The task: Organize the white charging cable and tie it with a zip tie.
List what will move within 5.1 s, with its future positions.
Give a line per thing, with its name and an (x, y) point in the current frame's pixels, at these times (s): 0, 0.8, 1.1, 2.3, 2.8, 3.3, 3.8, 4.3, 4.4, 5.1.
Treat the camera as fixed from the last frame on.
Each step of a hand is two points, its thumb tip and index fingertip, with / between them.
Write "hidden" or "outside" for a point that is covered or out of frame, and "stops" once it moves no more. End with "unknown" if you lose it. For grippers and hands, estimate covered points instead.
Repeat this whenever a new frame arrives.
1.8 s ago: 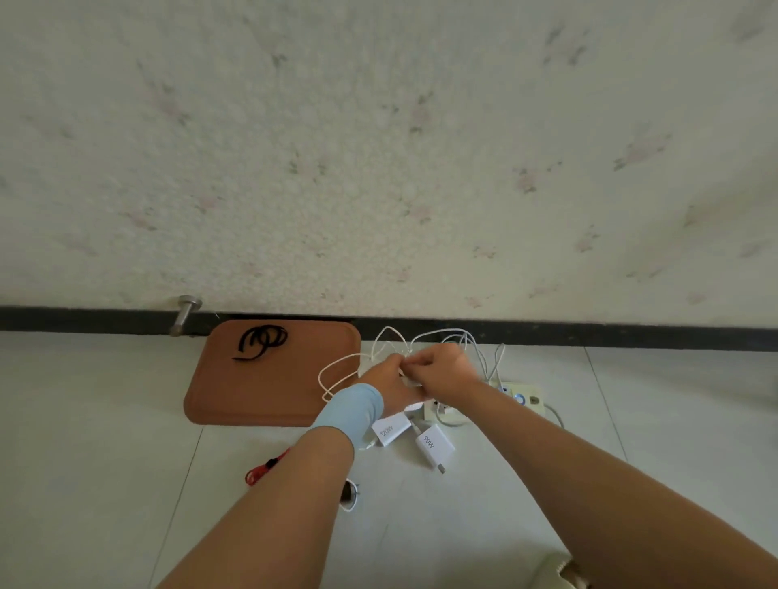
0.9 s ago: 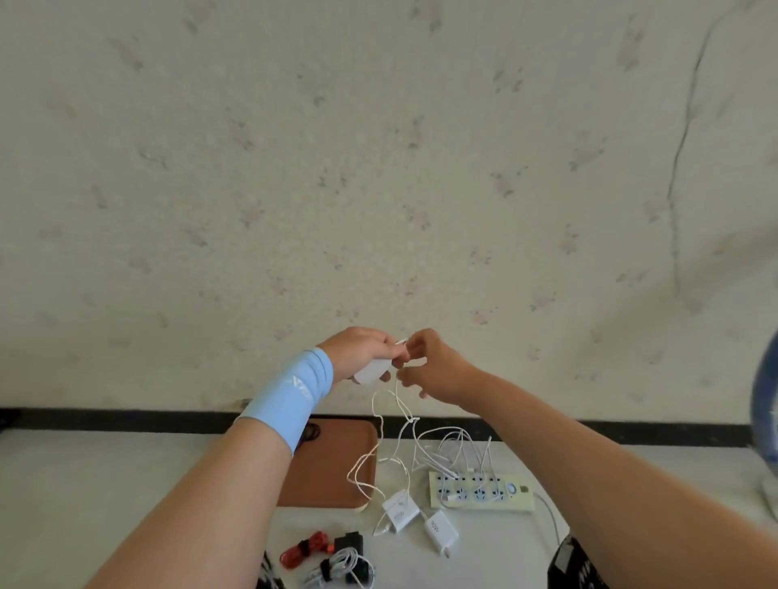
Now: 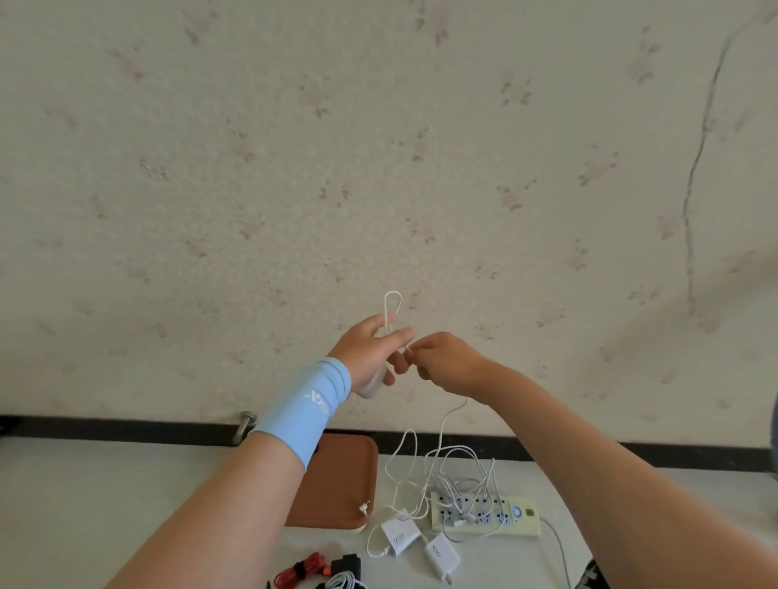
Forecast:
white charger with cable: (374, 376) (297, 329) (358, 329) (408, 382) (465, 389) (448, 394) (456, 428) (451, 420) (447, 417) (465, 419)
left hand: (413, 330)/(406, 326) (282, 277)/(289, 301) (337, 327)/(340, 355) (405, 325)/(409, 320) (318, 311)/(331, 300) (319, 301)/(324, 278) (292, 323)/(328, 301) (345, 373)/(363, 375) (372, 366)/(398, 359) (304, 294)/(300, 315)
right hand: (411, 352)/(404, 372) (388, 370)/(406, 395) (406, 380)/(390, 394) (383, 360)/(372, 346) (431, 356)/(423, 371) (434, 370)/(400, 357) (391, 409)/(412, 433) (393, 398)/(398, 418) (391, 389)/(391, 418) (406, 399)/(420, 420)

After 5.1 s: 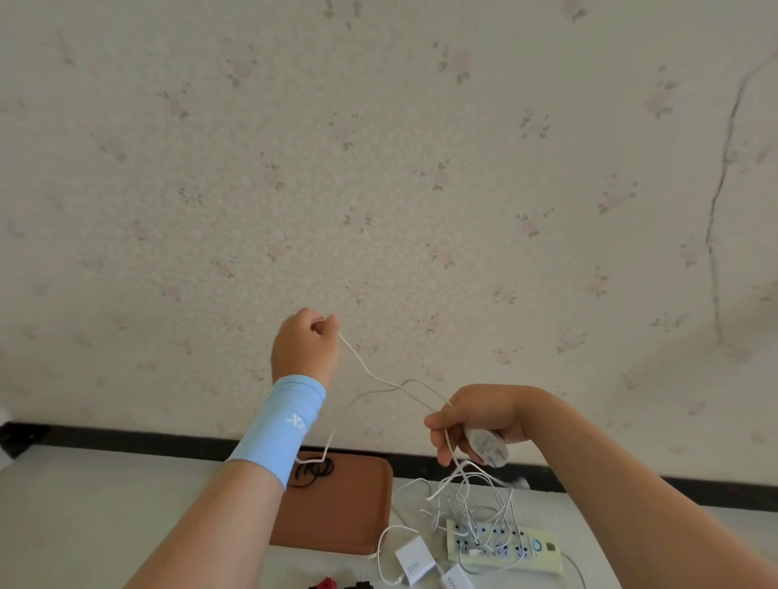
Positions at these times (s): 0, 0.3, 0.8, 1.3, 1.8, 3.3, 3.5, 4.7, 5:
white charger with cable: (485, 446) (465, 429) (470, 412) (475, 446) (459, 433) (472, 442) (474, 438) (475, 459) (469, 445)
left hand: (327, 317)/(323, 337) (381, 375)/(398, 378) (401, 353)/(415, 364) (330, 337)/(341, 336) (408, 386)/(422, 381) (402, 391)/(406, 407) (400, 395)/(391, 414) (356, 323)/(364, 346) (347, 315)/(350, 334)
right hand: (426, 423)/(440, 445) (415, 391)/(414, 418) (428, 364)/(415, 394) (416, 419)/(421, 446) (405, 395)/(408, 423) (418, 410)/(399, 424) (415, 393)/(411, 412) (378, 420)/(406, 444) (390, 395)/(403, 420)

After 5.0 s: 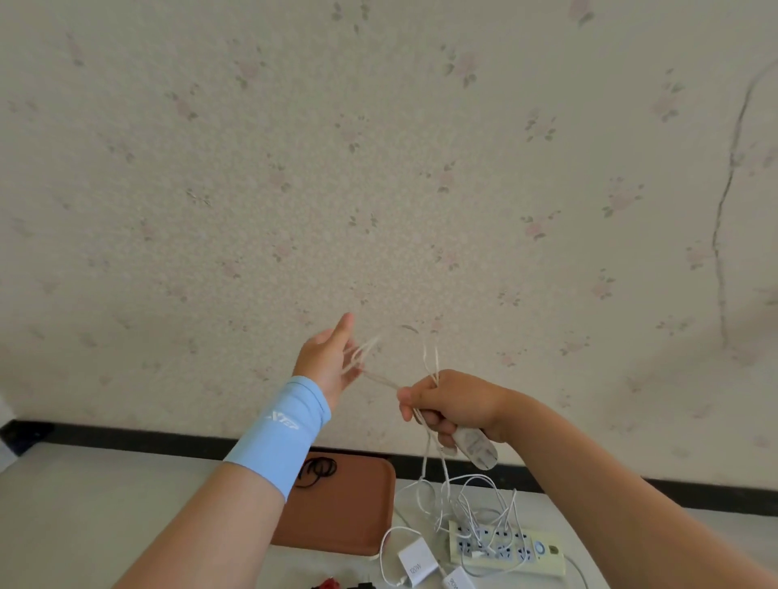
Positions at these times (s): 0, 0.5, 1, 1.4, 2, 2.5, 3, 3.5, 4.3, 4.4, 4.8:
white charger with cable: (474, 447) (480, 456) (480, 457) (491, 461) (491, 444) (473, 454) (483, 428) (453, 454) (456, 461) (459, 458) (484, 460)
left hand: (353, 316)/(355, 335) (357, 343)/(368, 350) (321, 348)/(328, 344) (328, 392)/(297, 354) (416, 400)/(402, 422) (407, 399)/(395, 417) (374, 375)/(384, 380) (348, 329)/(355, 342) (356, 301)/(360, 335) (360, 303)/(382, 318) (401, 395)/(440, 349)
right hand: (395, 396)/(408, 421) (397, 427)/(409, 444) (390, 419)/(420, 441) (397, 417)/(426, 443) (410, 402)/(415, 421) (409, 395)/(407, 418) (444, 359)/(436, 377) (385, 361)/(394, 399) (390, 382)/(387, 409) (393, 381)/(394, 406) (409, 405)/(416, 425)

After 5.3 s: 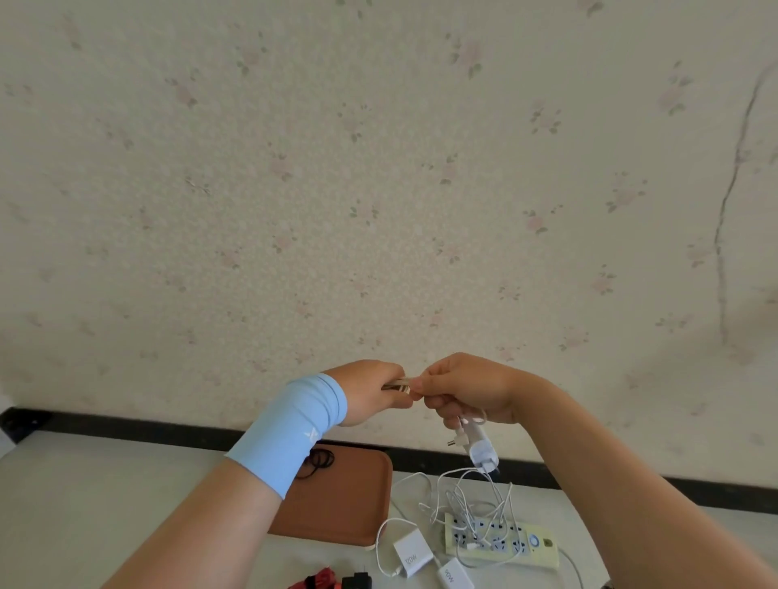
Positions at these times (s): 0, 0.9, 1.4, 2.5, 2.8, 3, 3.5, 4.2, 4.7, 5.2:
white charger with cable: (478, 446) (430, 415) (412, 392) (418, 392) (398, 388) (366, 395) (342, 427) (268, 459) (273, 483) (292, 480)
left hand: (413, 394)/(393, 400) (389, 327)/(397, 348) (373, 306)/(372, 324) (413, 341)/(428, 364) (393, 345)/(405, 358) (387, 355)/(389, 371) (375, 379)/(381, 400) (283, 426)/(282, 447) (292, 459)/(292, 463) (308, 445)/(309, 455)
right hand: (408, 387)/(414, 405) (399, 364)/(412, 400) (387, 361)/(374, 385) (391, 360)/(386, 387) (392, 378)/(374, 386) (417, 366)/(399, 360) (371, 354)/(368, 374) (330, 441)/(321, 443) (334, 472)/(322, 467) (328, 455)/(322, 447)

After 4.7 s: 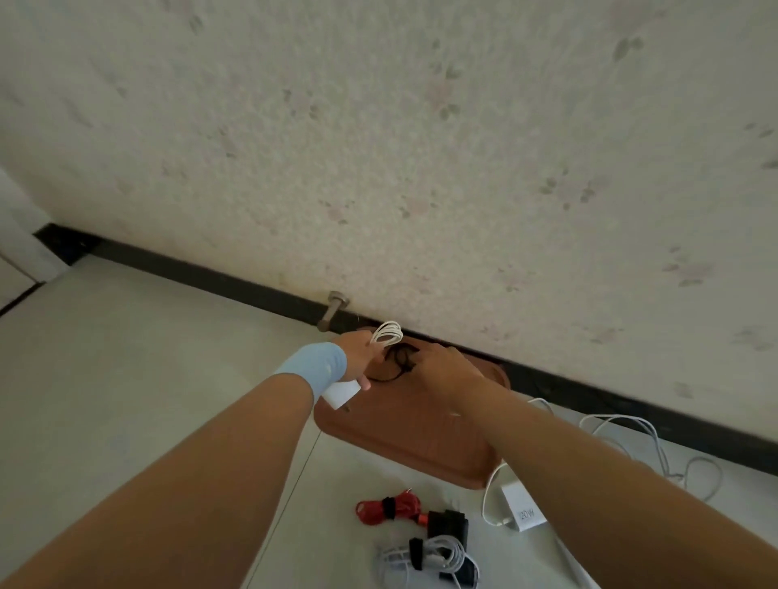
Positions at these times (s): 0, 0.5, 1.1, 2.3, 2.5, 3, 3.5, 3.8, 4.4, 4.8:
white charger with cable: (349, 383) (374, 383) (380, 383) (392, 376) (399, 376) (378, 379) (390, 333) (395, 338) (392, 332) (347, 381)
black cable tie: hidden (420, 368) (439, 369) (452, 365) (447, 357) (453, 338) (469, 353) (471, 359) (457, 360) (481, 368)
bunch of black cable ties: (396, 361) (418, 371) (429, 370) (439, 358) (443, 356) (416, 364) (405, 366) (407, 368) (406, 365) (391, 373)
left hand: (376, 357)/(375, 360) (399, 342)/(400, 355) (404, 356)/(399, 367) (427, 344)/(419, 352) (439, 346)/(433, 354) (409, 346)/(401, 349) (382, 350)/(377, 353) (383, 358)/(380, 362) (386, 352)/(380, 355) (377, 349)/(373, 361)
right hand: (429, 380)/(411, 369) (427, 361)/(419, 348) (442, 366)/(442, 358) (450, 351)/(450, 349) (449, 344)/(447, 336) (461, 332)/(461, 341) (477, 339)/(464, 352) (482, 336)/(477, 350) (452, 353)/(454, 361) (476, 350)/(465, 360)

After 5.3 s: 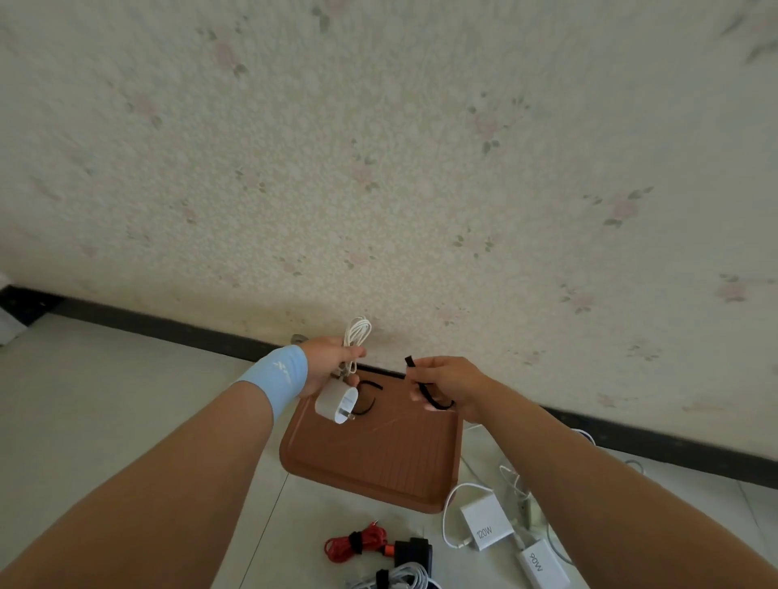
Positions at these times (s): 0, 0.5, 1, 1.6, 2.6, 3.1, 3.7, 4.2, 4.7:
white charger with cable: (340, 389) (376, 373) (508, 450) (653, 421) (595, 415) (501, 448) (503, 400) (546, 345) (606, 339)
black cable tie: (424, 389) (470, 335) outside outside (647, 347) (608, 334) (566, 266) (589, 224) (643, 284)
left hand: (362, 350)/(365, 355) (409, 315)/(406, 318) (571, 329)/(584, 366) (745, 296)/(773, 327) (702, 336)/(677, 394) (625, 305)/(595, 366) (523, 238)/(542, 295) (571, 178)/(593, 237) (669, 192)/(655, 278)
right hand: (406, 373)/(406, 376) (442, 317)/(425, 324) (707, 335)/(702, 348) (724, 281)/(723, 310) (713, 338)/(671, 353) (630, 315)/(641, 231) (592, 326)/(600, 338) (661, 271)/(649, 254) (668, 309)/(679, 345)

